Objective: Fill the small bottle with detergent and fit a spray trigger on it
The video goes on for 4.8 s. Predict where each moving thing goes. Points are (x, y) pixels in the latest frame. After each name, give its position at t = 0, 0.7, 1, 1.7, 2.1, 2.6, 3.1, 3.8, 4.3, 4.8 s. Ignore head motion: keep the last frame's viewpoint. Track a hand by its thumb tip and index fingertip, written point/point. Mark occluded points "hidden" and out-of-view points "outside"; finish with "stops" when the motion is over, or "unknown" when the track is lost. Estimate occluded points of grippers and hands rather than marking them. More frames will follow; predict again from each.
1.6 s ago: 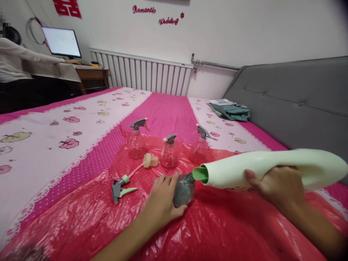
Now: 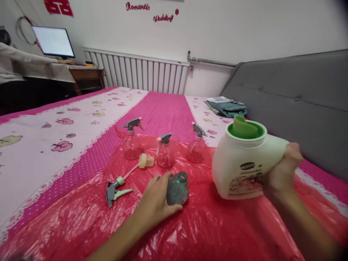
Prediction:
white detergent jug with green spout: (246, 163) (221, 174) (220, 175) (222, 175) (223, 175) (222, 175) (220, 173) (221, 174) (222, 174) (217, 172)
left hand: (177, 205)/(173, 176) (179, 208)/(174, 175) (174, 202)/(173, 172) (178, 193)/(179, 178) (179, 200)/(181, 181) (176, 194)/(176, 176) stops
right hand: (285, 145)/(253, 148) (257, 161)/(232, 159) (258, 161)/(233, 159) (259, 164)/(234, 160) (258, 163)/(235, 162) (260, 165)/(236, 161) (258, 162)/(232, 158) (259, 163)/(232, 157) (259, 162)/(232, 158) (245, 156)/(224, 157)

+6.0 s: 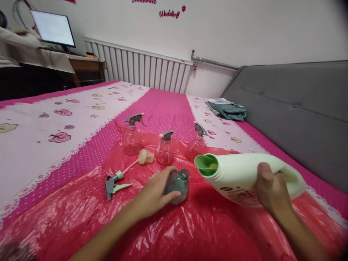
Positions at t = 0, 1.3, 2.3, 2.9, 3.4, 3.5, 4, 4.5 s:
white detergent jug with green spout: (249, 178) (266, 172) (265, 170) (265, 171) (251, 169) (255, 166) (221, 171) (225, 171)
left hand: (178, 193)/(178, 170) (181, 193)/(182, 175) (181, 192)/(181, 174) (181, 192)/(181, 174) (178, 189)/(177, 171) (177, 189)/(176, 170) (175, 187)/(177, 168) (175, 186)/(176, 167)
right hand: (256, 161)/(249, 170) (243, 166)/(253, 174) (244, 163)/(255, 174) (243, 165)/(257, 175) (289, 144)/(269, 152) (300, 141)/(276, 150) (259, 160)/(236, 156) (265, 164)/(238, 157)

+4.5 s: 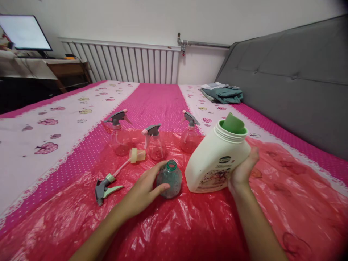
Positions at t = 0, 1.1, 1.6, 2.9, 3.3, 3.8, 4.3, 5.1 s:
white detergent jug with green spout: (218, 159) (221, 159) (221, 159) (218, 159) (218, 157) (217, 157) (213, 157) (209, 161)
small translucent green bottle: (170, 180) (170, 179) (172, 182) (172, 178) (158, 164) (155, 163) (170, 178) (168, 178)
left hand: (167, 182)/(168, 162) (166, 179)/(167, 160) (171, 186)/(171, 164) (174, 194)/(169, 164) (160, 176)/(153, 151) (158, 176)/(149, 150) (171, 192)/(167, 165) (166, 187)/(161, 165)
right hand: (258, 146)/(231, 143) (258, 149)/(232, 144) (258, 150)/(234, 144) (257, 145)/(232, 143) (260, 145)/(231, 141) (259, 144)/(231, 141) (257, 145)/(228, 140) (247, 142)/(213, 142)

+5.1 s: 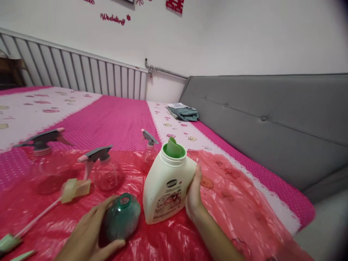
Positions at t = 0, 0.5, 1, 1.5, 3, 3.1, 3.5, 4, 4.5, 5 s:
white detergent jug with green spout: (168, 186) (168, 184) (174, 184) (177, 185) (181, 182) (181, 183) (184, 182) (198, 175) (206, 180) (206, 179)
small translucent green bottle: (122, 217) (122, 219) (127, 219) (129, 219) (131, 218) (131, 218) (131, 219) (133, 218) stops
left hand: (119, 231)/(114, 199) (118, 236)/(116, 200) (123, 239)/(122, 199) (126, 240)/(123, 200) (131, 239)/(126, 198) (131, 240)/(126, 199) (130, 243)/(127, 201) (132, 241)/(127, 199) (133, 244)/(129, 199) (135, 244)/(130, 200)
right hand: (198, 163)/(173, 164) (195, 162)/(177, 162) (199, 166)/(183, 165) (204, 171)/(187, 167) (206, 172)/(190, 166) (206, 172)/(191, 165) (208, 168)/(193, 162) (210, 162)/(205, 167) (193, 187)/(203, 176) (195, 185)/(197, 166)

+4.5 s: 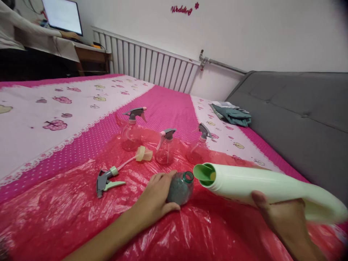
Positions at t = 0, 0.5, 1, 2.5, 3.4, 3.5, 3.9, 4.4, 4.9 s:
white detergent jug with green spout: (264, 188) (266, 187) (270, 185) (270, 184) (259, 184) (255, 184) (240, 184) stops
left hand: (179, 208)/(178, 173) (180, 208)/(179, 174) (180, 207)/(179, 173) (179, 207)/(179, 173) (178, 206)/(177, 173) (178, 206)/(177, 173) (176, 203)/(176, 172) (175, 197)/(176, 169) (175, 194)/(177, 174)
right hand: (246, 189)/(256, 183) (249, 187)/(253, 170) (248, 184)/(252, 163) (247, 182)/(258, 178) (305, 181)/(262, 165) unknown

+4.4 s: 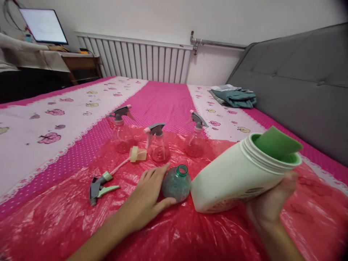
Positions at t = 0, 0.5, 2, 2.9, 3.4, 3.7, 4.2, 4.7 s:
small translucent green bottle: (177, 183) (178, 185) (179, 185) (179, 184) (179, 184) (179, 185) (169, 178) (168, 176)
left hand: (173, 196)/(171, 167) (172, 193)/(172, 172) (171, 191)/(173, 170) (170, 189)/(173, 168) (171, 190)/(173, 169) (179, 201)/(174, 172) (169, 189)/(163, 167) (169, 189)/(163, 164)

